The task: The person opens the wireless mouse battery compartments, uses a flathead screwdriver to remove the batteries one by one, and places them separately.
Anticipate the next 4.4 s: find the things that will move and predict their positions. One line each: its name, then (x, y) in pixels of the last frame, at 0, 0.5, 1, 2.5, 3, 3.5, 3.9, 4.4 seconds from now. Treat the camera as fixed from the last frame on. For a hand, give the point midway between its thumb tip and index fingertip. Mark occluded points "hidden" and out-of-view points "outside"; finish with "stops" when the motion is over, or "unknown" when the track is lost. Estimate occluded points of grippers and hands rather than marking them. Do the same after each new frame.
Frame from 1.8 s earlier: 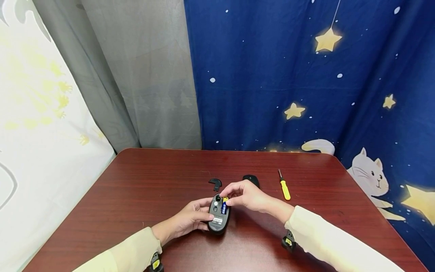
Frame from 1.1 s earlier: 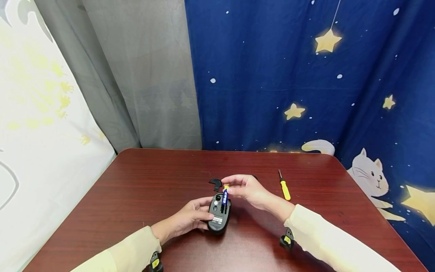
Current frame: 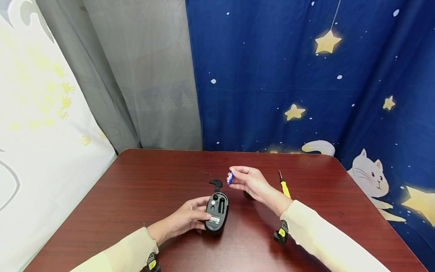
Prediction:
gray wireless mouse: (217, 212) (215, 213) (213, 214) (208, 215) (202, 213) (199, 213) (199, 213) (196, 210)
blue and yellow battery: (230, 178) (226, 178) (222, 177) (206, 184) stops
left hand: (210, 208) (208, 209) (206, 211) (200, 212) (195, 210) (191, 210) stops
right hand: (226, 171) (222, 173) (219, 174) (201, 181) stops

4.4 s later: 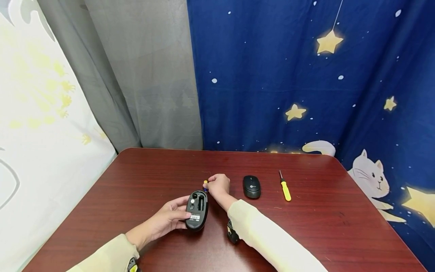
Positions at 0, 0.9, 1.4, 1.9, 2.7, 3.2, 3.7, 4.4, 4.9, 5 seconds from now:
gray wireless mouse: (196, 210) (185, 188) (187, 182) (187, 181) (188, 184) (190, 186) (188, 187) stops
left hand: (189, 207) (178, 184) (183, 181) (183, 181) (181, 184) (184, 186) (184, 187) (181, 185) stops

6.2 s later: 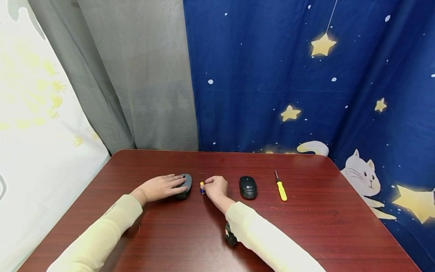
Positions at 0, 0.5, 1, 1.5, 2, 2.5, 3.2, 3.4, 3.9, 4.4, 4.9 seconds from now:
left hand: (176, 188) (175, 188) (175, 187) (175, 184) (181, 183) (195, 185) (213, 189) (218, 189) (232, 191) (236, 188) (238, 190)
right hand: (198, 186) (198, 186) (198, 185) (202, 179) (205, 177) (213, 178) (232, 178) (238, 180) (249, 186) (253, 190) (254, 191)

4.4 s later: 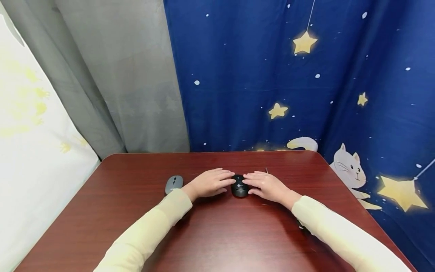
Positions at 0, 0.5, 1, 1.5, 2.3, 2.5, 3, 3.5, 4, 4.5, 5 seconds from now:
right hand: (243, 188) (244, 189) (243, 188) (243, 188) (242, 188) (242, 188) (242, 188) (242, 187) (241, 185) (240, 181) (238, 180)

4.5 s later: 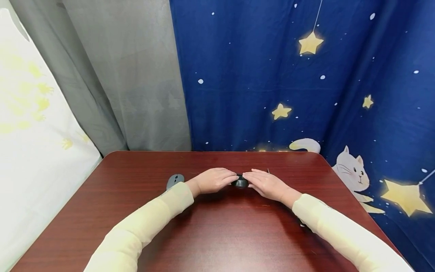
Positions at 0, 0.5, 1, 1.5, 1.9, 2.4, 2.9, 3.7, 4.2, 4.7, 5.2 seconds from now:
black wireless mouse: (240, 182) (238, 180) (236, 179) (236, 182) (234, 183) (233, 182) (232, 183) (230, 188) (230, 191) (229, 193) (229, 195)
left hand: (230, 180) (228, 180) (228, 178) (226, 177) (224, 177) (223, 176) (222, 176) (220, 180) (222, 185) (223, 189) (223, 191)
right hand: (243, 182) (241, 181) (239, 178) (239, 178) (238, 177) (236, 175) (237, 176) (234, 181) (234, 184) stops

